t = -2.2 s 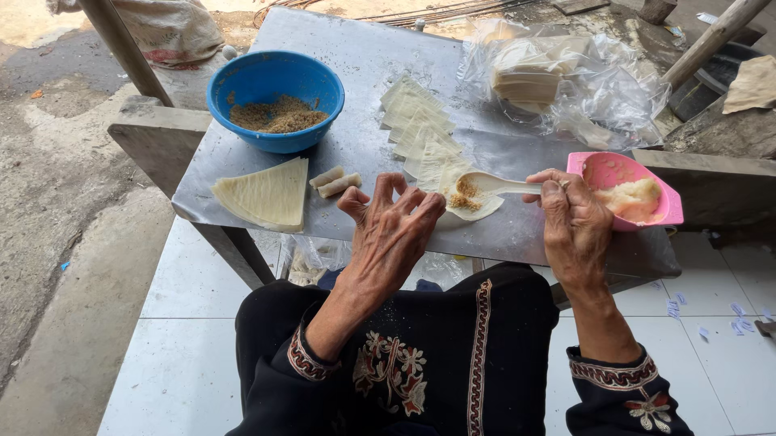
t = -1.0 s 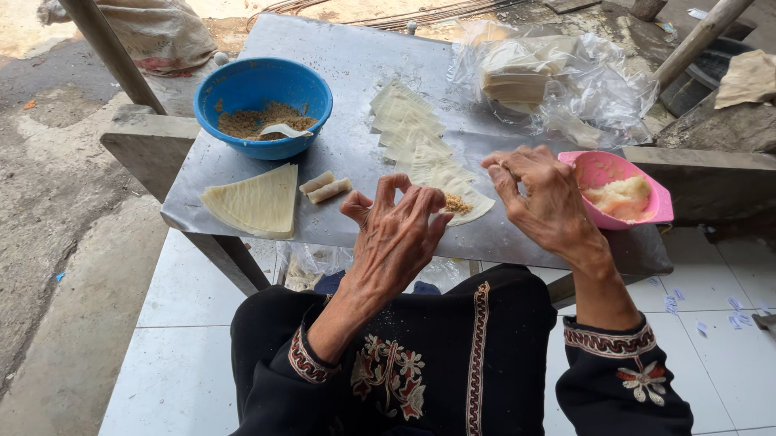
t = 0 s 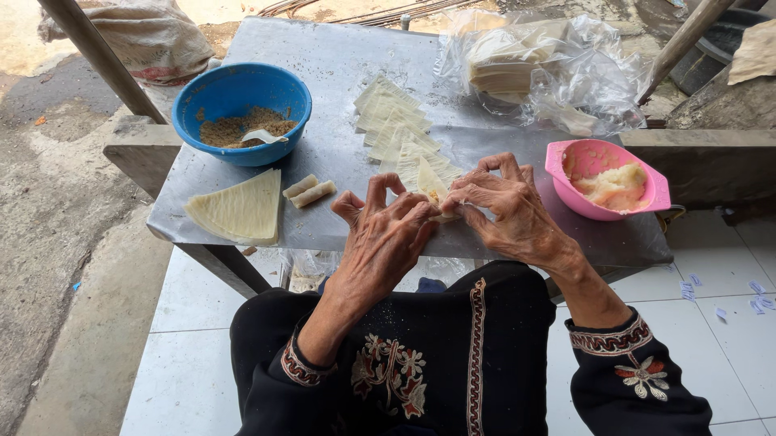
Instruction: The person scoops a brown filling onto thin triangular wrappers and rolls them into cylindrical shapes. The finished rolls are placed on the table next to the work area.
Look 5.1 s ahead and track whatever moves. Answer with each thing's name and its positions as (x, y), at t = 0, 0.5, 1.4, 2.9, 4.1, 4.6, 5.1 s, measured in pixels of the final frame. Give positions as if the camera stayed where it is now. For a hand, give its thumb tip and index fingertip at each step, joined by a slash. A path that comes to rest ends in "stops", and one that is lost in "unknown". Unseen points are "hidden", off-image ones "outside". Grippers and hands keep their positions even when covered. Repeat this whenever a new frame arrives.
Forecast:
thin triangular pastry wrapper: (435, 197) (433, 200) (436, 205) (432, 196) (430, 188) (430, 186) (421, 177)
left hand: (434, 231)/(438, 210) (414, 222)/(425, 209) (426, 217)/(430, 207) (429, 217)/(433, 204) (414, 208)/(431, 189) (406, 211)/(427, 189) (402, 215)/(412, 189)
right hand: (457, 217)/(448, 204) (450, 233)/(440, 208) (449, 216)/(444, 205) (442, 210)/(439, 196) (441, 198)/(434, 183) (460, 204)/(435, 176) (454, 201)/(428, 168)

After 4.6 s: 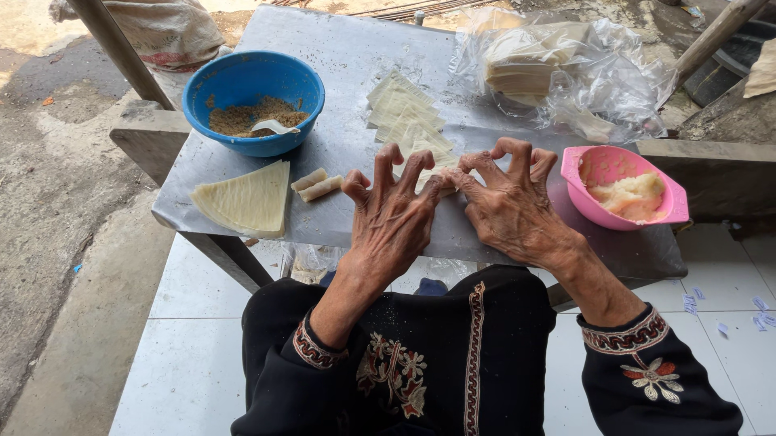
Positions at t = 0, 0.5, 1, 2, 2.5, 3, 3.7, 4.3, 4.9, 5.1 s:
white plastic spoon: (274, 127) (274, 127) (274, 127) (274, 127) (297, 116) (329, 92) (335, 84) (329, 79) (463, 130) (475, 156)
thin triangular pastry wrapper: (445, 184) (439, 173) (442, 160) (365, 159) (322, 158) stops
left hand: (417, 208)/(440, 187) (414, 212)/(425, 187) (432, 210)/(431, 181) (203, 187)/(172, 157) (198, 182)/(166, 162) (222, 180)/(196, 157) (259, 175)/(240, 155) (254, 173)/(236, 151) (391, 209)/(380, 175) (414, 216)/(392, 197)
right hand: (472, 204)/(449, 174) (467, 201)/(442, 166) (451, 176)/(448, 154) (242, 182)/(221, 125) (289, 87)/(288, 95) (333, 59)/(332, 68) (346, 48)/(347, 59) (348, 47)/(348, 59) (506, 112)/(499, 119) (519, 138)/(511, 142)

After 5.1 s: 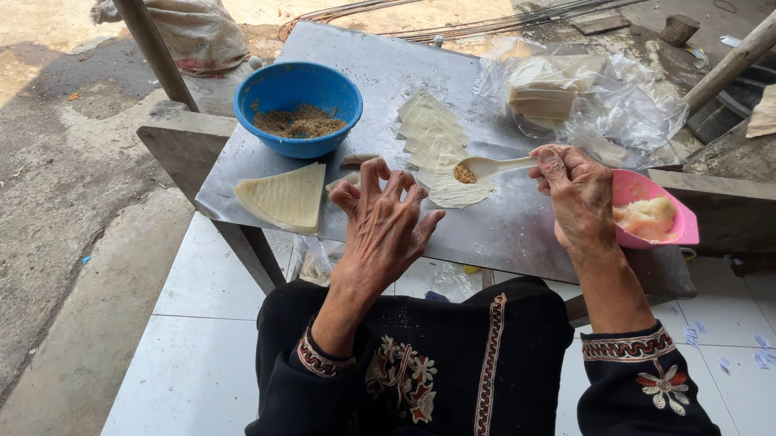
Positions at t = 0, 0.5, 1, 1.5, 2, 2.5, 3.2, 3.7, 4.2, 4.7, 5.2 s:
white plastic spoon: (495, 166) (491, 167) (484, 167) (320, 123) stops
thin triangular pastry wrapper: (458, 188) (458, 188) (458, 188) (458, 188) (456, 183) (449, 183) (446, 184) (445, 187) (443, 186) stops
left hand: (441, 218)/(420, 199) (435, 204)/(411, 189) (424, 204)/(416, 198) (435, 199)/(419, 198) (434, 199)/(434, 191) (445, 213)/(444, 197) (428, 199)/(438, 189) (435, 200)/(440, 191) (435, 185)/(440, 184) (436, 191)/(440, 186) (429, 185)/(437, 177)
right hand: (543, 150)/(534, 154) (534, 156)/(535, 157) (517, 170)/(522, 169) (345, 128)/(336, 91) (489, 182)/(490, 173) (471, 187)/(469, 177) (461, 209)/(455, 189) (467, 200)/(459, 187) (454, 191)/(452, 177) (457, 199)/(453, 185) (454, 188)/(450, 178)

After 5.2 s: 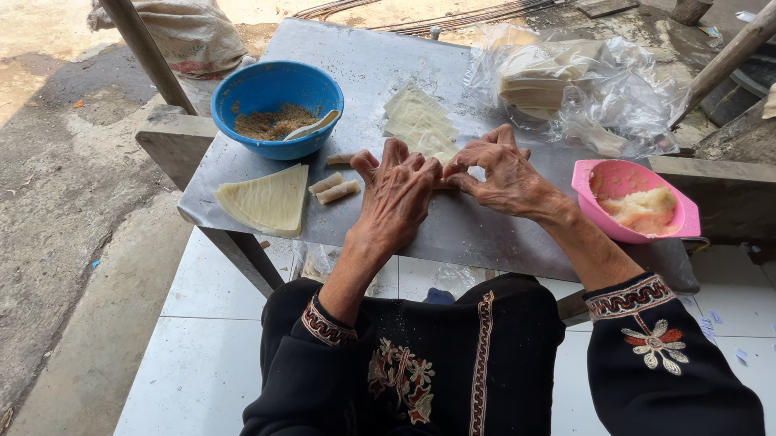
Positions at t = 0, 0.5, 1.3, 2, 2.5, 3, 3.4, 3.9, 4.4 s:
thin triangular pastry wrapper: (443, 178) (438, 177) (440, 178) (432, 163) (432, 151) (432, 144) (429, 138) (431, 118) (304, 183)
left hand: (423, 185)/(432, 177) (427, 182)/(431, 164) (415, 188)/(436, 161) (408, 194)/(425, 163) (410, 193)/(423, 154) (413, 192)/(427, 112) (364, 142)/(294, 111) (250, 129)/(170, 114) (212, 138)/(135, 127)
right hand: (449, 187)/(446, 177) (449, 187)/(448, 176) (452, 175)/(447, 169) (456, 173)/(439, 159) (464, 168)/(436, 141) (449, 155)/(440, 145) (440, 151)/(437, 137) (437, 126)/(441, 116) (327, 173)/(336, 155)

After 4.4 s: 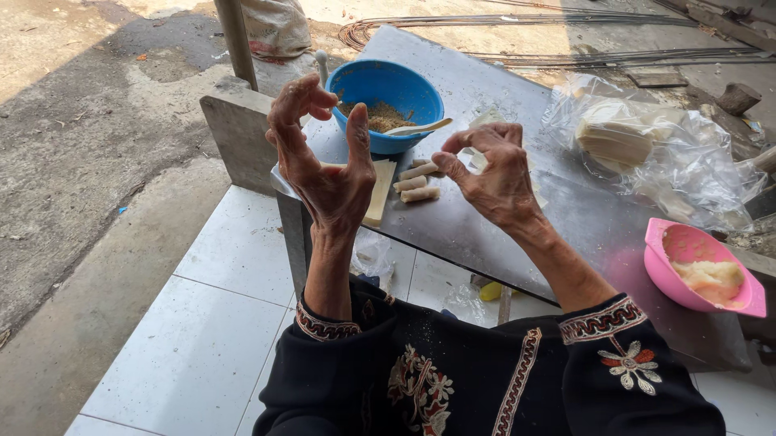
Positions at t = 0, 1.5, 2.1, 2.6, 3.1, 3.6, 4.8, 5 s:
white plastic spoon: (417, 128) (458, 96) (551, 183) (561, 180) (560, 181) (524, 114) (425, 117) (425, 117)
thin triangular pastry wrapper: (535, 197) (535, 197) (535, 197) (535, 197) (535, 197) (535, 197) (520, 185) (520, 183)
left hand: (364, 108)/(314, 81) (405, 117)/(385, 95) (496, 207)/(482, 190) (499, 208)/(487, 188) (500, 206)/(486, 189) (492, 199)/(489, 186) (480, 194)/(489, 186) (482, 189)/(488, 179)
right hand: (432, 165)/(443, 151) (507, 85)/(498, 90) (603, 174)/(590, 179) (608, 171)/(600, 172) (601, 176)/(597, 180) (577, 117)/(563, 114) (540, 204)/(545, 193) (540, 213)/(545, 195)

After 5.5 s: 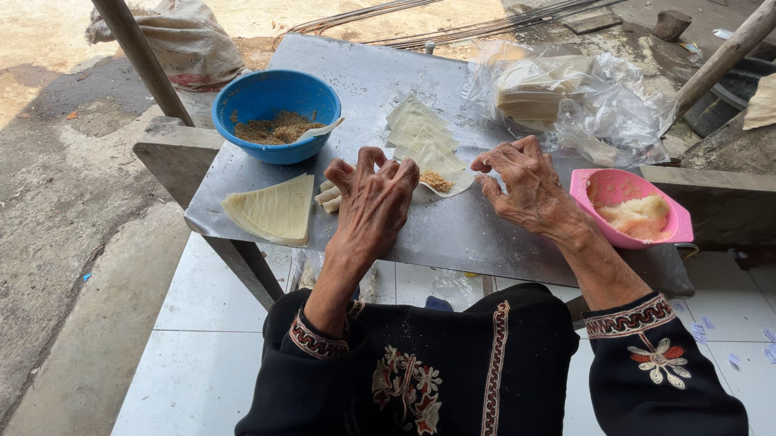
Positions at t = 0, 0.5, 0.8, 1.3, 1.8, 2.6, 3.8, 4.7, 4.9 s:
thin triangular pastry wrapper: (441, 178) (443, 183) (437, 184) (437, 180) (435, 176) (431, 174) stops
left hand: (404, 191)/(409, 177) (425, 191)/(431, 180) (425, 199)/(433, 169) (420, 194)/(425, 188) (426, 189)/(425, 182) (418, 175)/(424, 172) (421, 179)/(423, 177) (421, 180)/(423, 173) (414, 182)/(420, 174)
right hand: (478, 184)/(474, 169) (463, 185)/(466, 176) (451, 188)/(446, 178) (448, 192)/(438, 182) (443, 188)/(439, 177) (443, 183)/(439, 172) (439, 181)/(435, 174) stops

